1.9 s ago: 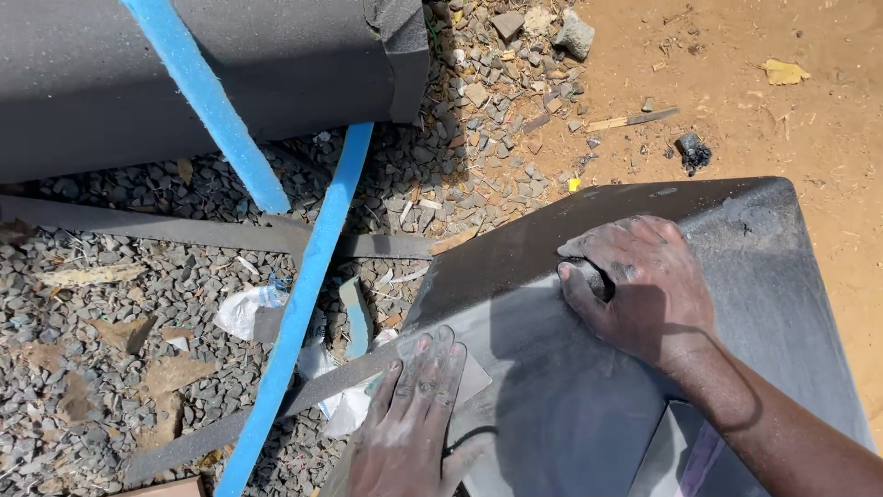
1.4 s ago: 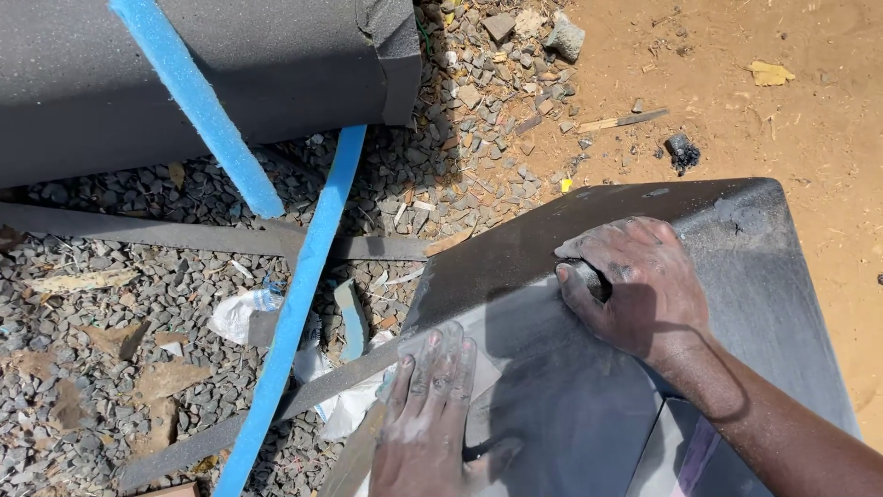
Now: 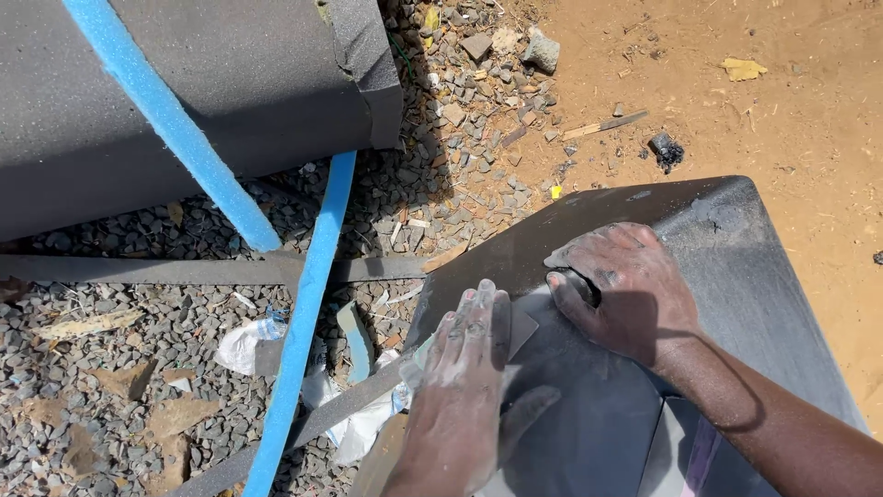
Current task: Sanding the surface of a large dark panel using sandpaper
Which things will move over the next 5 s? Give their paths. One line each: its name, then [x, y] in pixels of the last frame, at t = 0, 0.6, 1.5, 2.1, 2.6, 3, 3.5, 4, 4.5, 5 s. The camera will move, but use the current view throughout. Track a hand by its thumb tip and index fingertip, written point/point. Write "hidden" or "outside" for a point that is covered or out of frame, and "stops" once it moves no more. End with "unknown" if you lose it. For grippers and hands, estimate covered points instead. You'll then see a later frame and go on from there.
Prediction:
grey sandpaper pad with teal edge: [483, 338] [438, 349] [594, 213] [594, 229] [581, 248] [628, 219] [598, 231] [540, 267] [584, 243] [568, 260]
sandpaper sheet with purple stripe: [701, 453] [701, 453] [701, 453] [701, 453] [701, 453] [701, 453] [701, 453] [701, 453] [701, 453] [661, 345]
left hand: [546, 390]/[493, 297] [473, 350]/[434, 291] [606, 173]/[550, 175] [603, 208]/[572, 185] [592, 222]/[569, 200] [618, 195]/[599, 193] [603, 206]/[578, 201] [554, 228]/[540, 231] [591, 207]/[570, 207] [578, 208]/[558, 201]
right hand: [556, 275]/[561, 269] [588, 250]/[564, 227] [768, 189]/[759, 268] [762, 209]/[747, 245] [721, 229]/[760, 195] [714, 253]/[783, 210] [701, 255]/[779, 211] [682, 256]/[763, 220] [776, 302]/[818, 246] [640, 348]/[697, 310]

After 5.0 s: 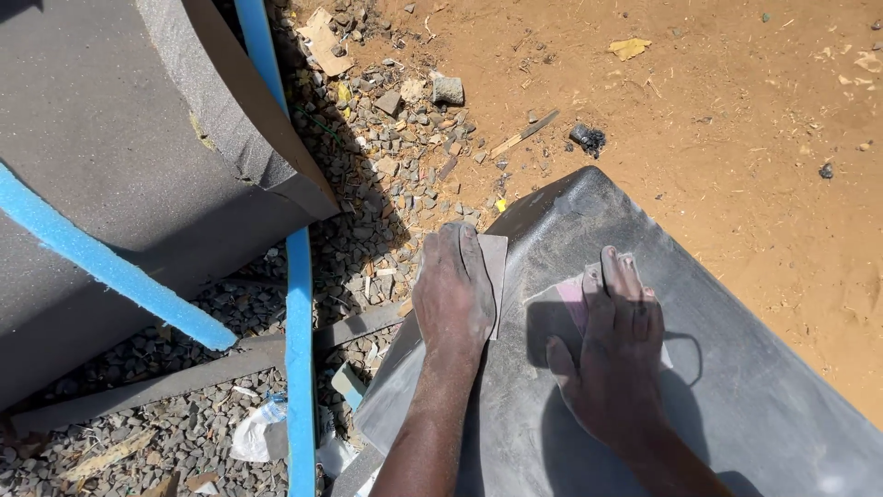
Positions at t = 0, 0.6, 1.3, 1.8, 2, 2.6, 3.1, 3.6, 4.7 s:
grey sandpaper pad with teal edge: [477, 280] [476, 249] [419, 325] [450, 296] [482, 281] [431, 361] [436, 324] [474, 281] [473, 273]
left hand: [465, 236]/[457, 231] [461, 210]/[451, 221] [422, 270]/[411, 283] [444, 274]/[437, 260] [462, 273]/[449, 214] [435, 312]/[417, 298] [432, 282]/[425, 297] [464, 236]/[463, 253] [462, 228]/[455, 238]
right hand: [556, 342]/[593, 293] [534, 278]/[564, 209] [523, 281]/[557, 224] [536, 287]/[560, 211] [539, 290]/[560, 216] [542, 285]/[560, 221] [540, 282]/[562, 210] [536, 278]/[559, 213] [545, 274]/[559, 209]

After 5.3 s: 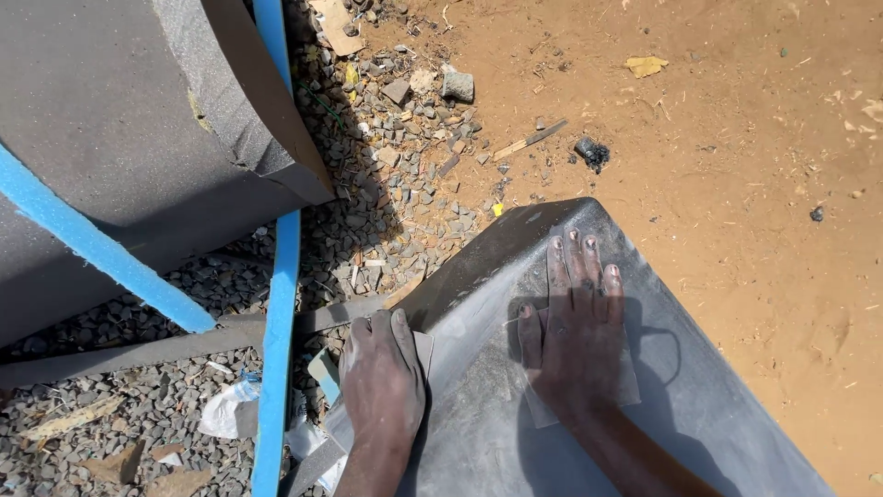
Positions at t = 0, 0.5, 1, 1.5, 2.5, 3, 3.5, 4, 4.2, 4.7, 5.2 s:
grey sandpaper pad with teal edge: [402, 359] [414, 341] [356, 378] [389, 379] [403, 336] [421, 371] [382, 362] [424, 336] [418, 341] [394, 354] [427, 314]
sandpaper sheet with purple stripe: [579, 362] [574, 360] [572, 358] [567, 360] [566, 361] [564, 356] [562, 359] [564, 357] [565, 358] [562, 352] [564, 360]
left hand: [403, 308]/[400, 312] [422, 287]/[417, 295] [345, 328]/[347, 323] [356, 309]/[420, 295] [428, 361]/[432, 322] [449, 376]/[376, 339] [403, 363]/[377, 310] [450, 316]/[443, 289] [449, 328]/[438, 308] [423, 348]/[434, 344] [462, 309]/[409, 247]

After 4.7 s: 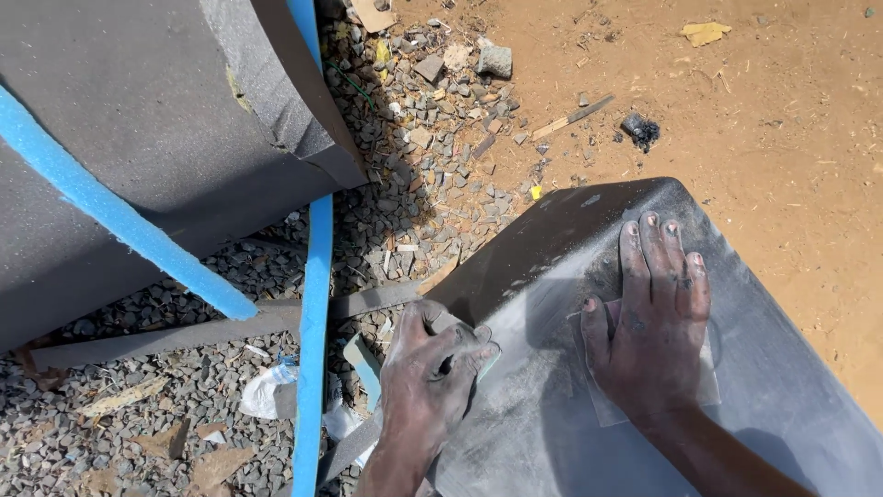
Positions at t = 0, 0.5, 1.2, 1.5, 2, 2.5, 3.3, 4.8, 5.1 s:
grey sandpaper pad with teal edge: [453, 355] [490, 313] [459, 363] [492, 337] [455, 359] [462, 341] [461, 357] [494, 316] [498, 324]
left hand: [484, 350]/[493, 345] [530, 309]/[467, 240] [502, 351]/[470, 298] [525, 329]/[498, 279] [483, 340]/[483, 302] [493, 318]/[488, 288] [498, 339]/[478, 291] [525, 318]/[522, 282] [523, 324]/[511, 286]

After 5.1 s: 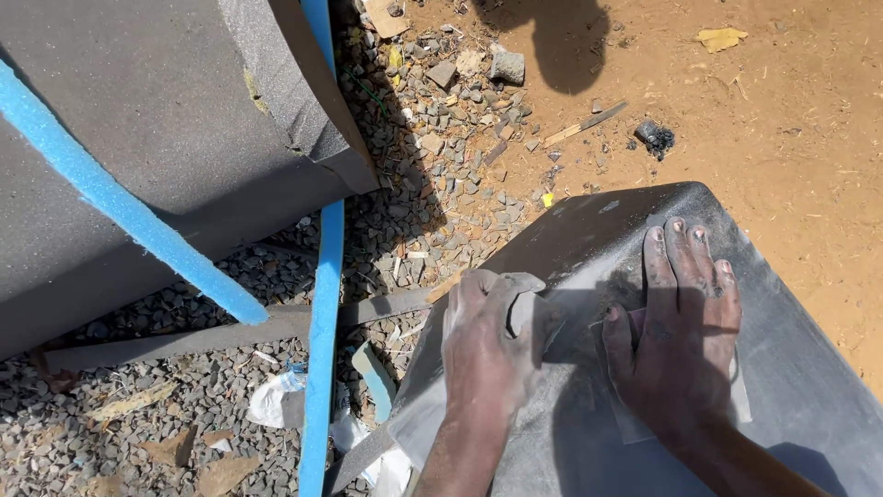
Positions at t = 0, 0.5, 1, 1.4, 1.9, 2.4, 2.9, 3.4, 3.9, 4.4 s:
grey sandpaper pad with teal edge: [508, 324] [517, 315] [529, 293] [540, 262] [508, 293] [471, 357] [465, 378] [480, 382] [481, 345] [450, 354]
sandpaper sheet with purple stripe: [669, 371] [667, 366] [676, 369] [679, 363] [678, 365] [674, 358] [678, 366] [677, 368] [674, 358] [665, 353]
left hand: [534, 325]/[521, 286] [530, 303]/[513, 279] [539, 261]/[511, 254] [546, 237]/[515, 233] [523, 260]/[492, 247] [498, 328]/[471, 291] [490, 342]/[463, 307] [511, 345]/[475, 298] [505, 312]/[483, 282] [484, 327]/[473, 302]

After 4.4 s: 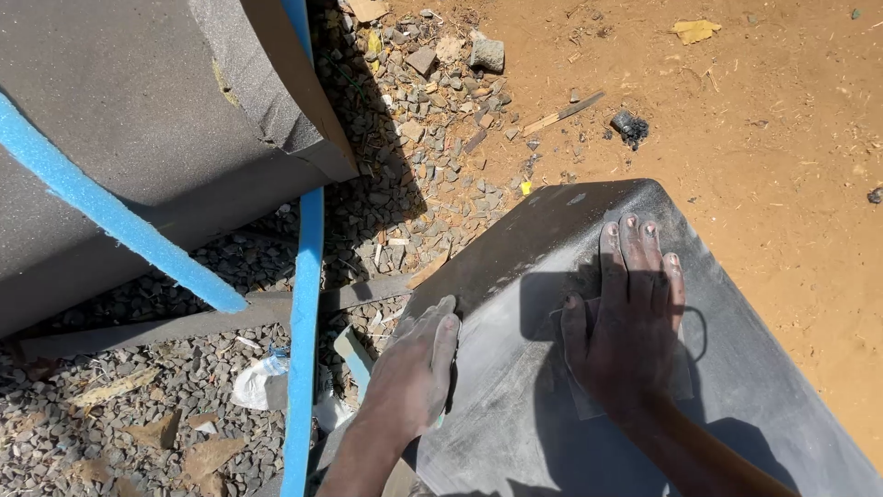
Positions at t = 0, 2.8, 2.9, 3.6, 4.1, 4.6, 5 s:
grey sandpaper pad with teal edge: [429, 353] [375, 404] [379, 410] [380, 413] [527, 319] [673, 214] [686, 195]
sandpaper sheet with purple stripe: [624, 352] [487, 397] [521, 364] [606, 402] [710, 301] [716, 304] [716, 293]
left hand: [459, 328]/[452, 302] [359, 397]/[349, 363] [356, 399]/[349, 368] [356, 401]/[352, 367] [545, 307]/[524, 291] [698, 245]/[676, 188] [683, 306]/[674, 223]
right hand: [572, 305]/[610, 237] [404, 393]/[392, 336] [439, 344]/[424, 293] [544, 392]/[568, 328] [716, 250]/[790, 206] [709, 243]/[740, 246] [709, 252]/[757, 211]

